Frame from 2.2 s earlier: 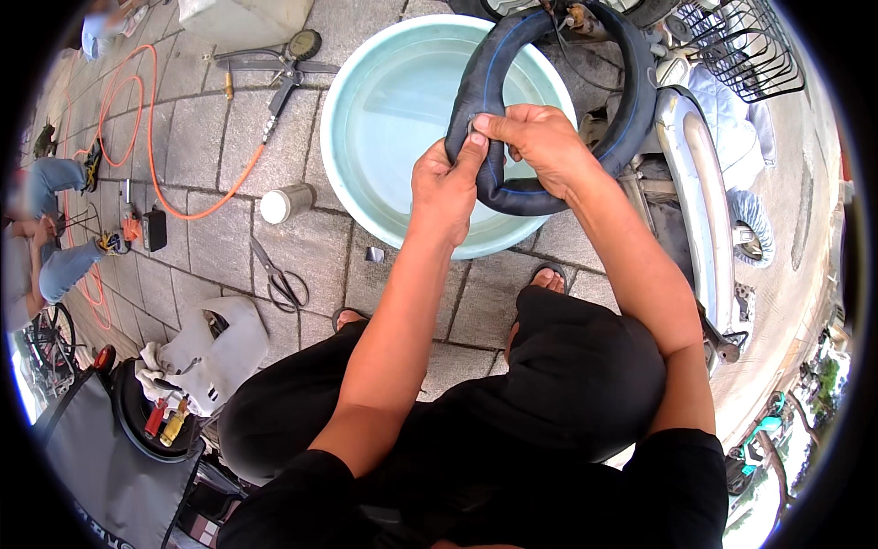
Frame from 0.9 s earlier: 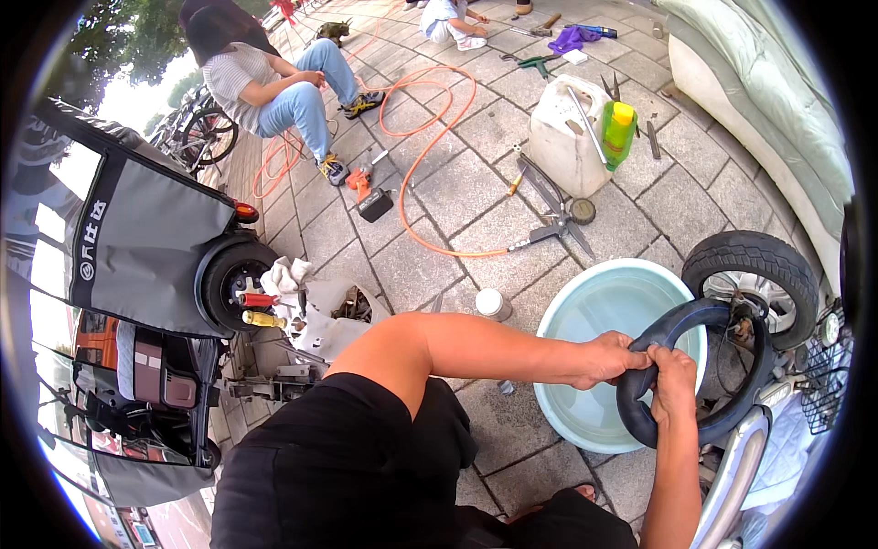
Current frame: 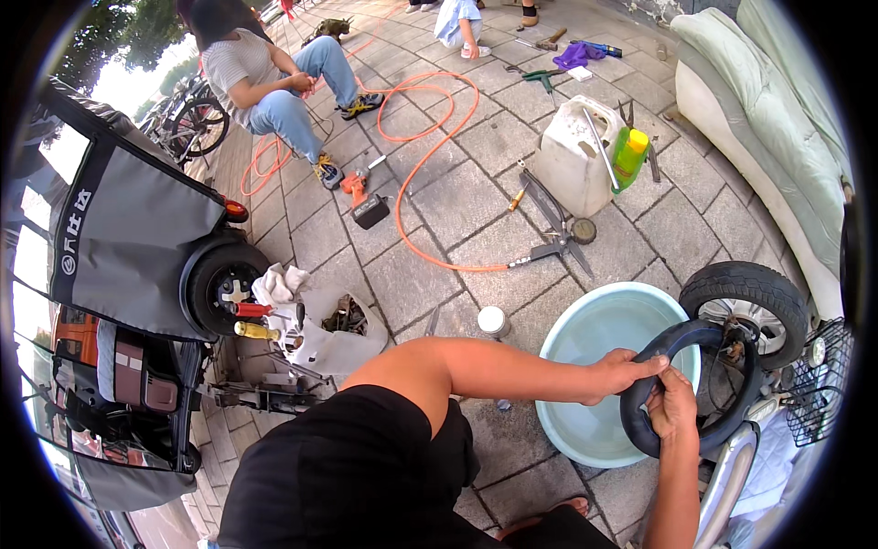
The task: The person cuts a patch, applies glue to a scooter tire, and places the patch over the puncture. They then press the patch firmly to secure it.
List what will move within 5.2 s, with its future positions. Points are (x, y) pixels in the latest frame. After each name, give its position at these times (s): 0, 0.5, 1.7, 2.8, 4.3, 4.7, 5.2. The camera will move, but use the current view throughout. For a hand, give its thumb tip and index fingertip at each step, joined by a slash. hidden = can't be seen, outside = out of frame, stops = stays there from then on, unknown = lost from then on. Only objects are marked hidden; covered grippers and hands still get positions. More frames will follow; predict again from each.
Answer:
left hand: (664, 360)/(653, 380) (666, 374)/(661, 383) (653, 386)/(652, 390) (632, 404)/(640, 383) (627, 395)/(630, 387) stops
right hand: (662, 360)/(654, 365) (670, 365)/(658, 372) (663, 363)/(650, 376) (660, 381)/(664, 371) (561, 493)/(559, 494) (554, 486)/(548, 479) (583, 439)/(581, 423)

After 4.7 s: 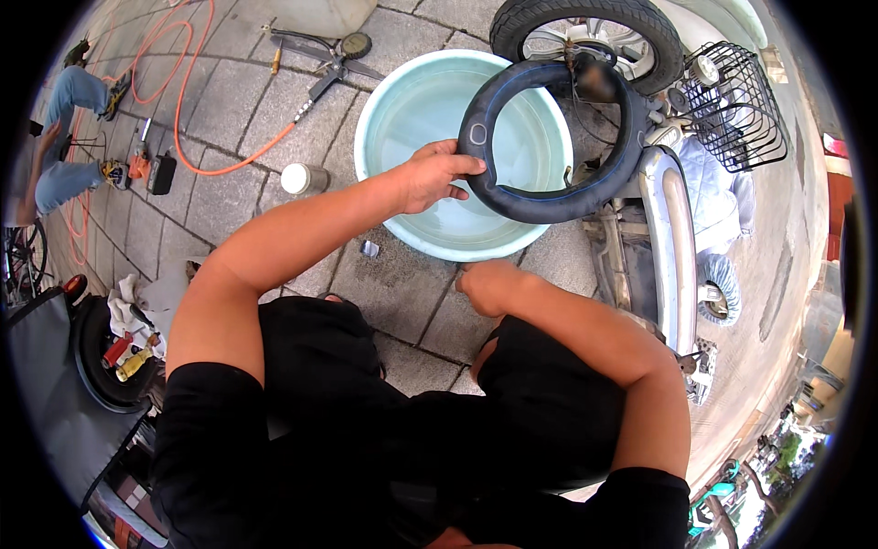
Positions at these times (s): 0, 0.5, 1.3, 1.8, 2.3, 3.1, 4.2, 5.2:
black rubber inner tube: (484, 107) (484, 105) (492, 90) (486, 107) (491, 114) (487, 105) (489, 108) (493, 115)
left hand: (486, 163)/(485, 160) (485, 162)/(485, 160) (485, 138)/(484, 151) (481, 132)/(487, 152) (492, 135)/(497, 151) (494, 113)/(502, 129) (504, 116)/(510, 134) (493, 118)/(503, 143)
right hand: (483, 299)/(472, 295) (458, 236)/(447, 220) (582, 70)/(588, 83) (483, 122)/(487, 137) (490, 125)/(497, 139) (500, 101)/(495, 115) (506, 109)/(505, 121) (500, 130)/(505, 142)

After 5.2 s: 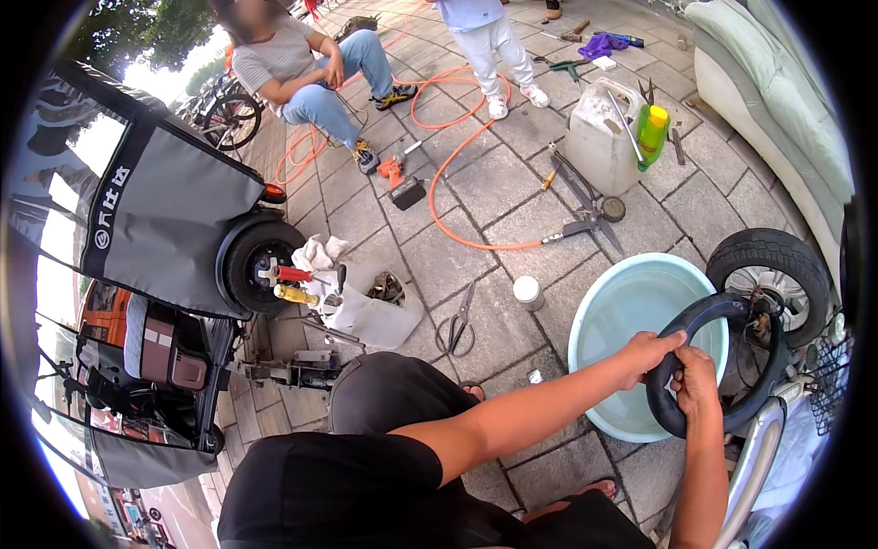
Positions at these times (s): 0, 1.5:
right hand: (680, 341)/(678, 352) (689, 316)/(687, 328)

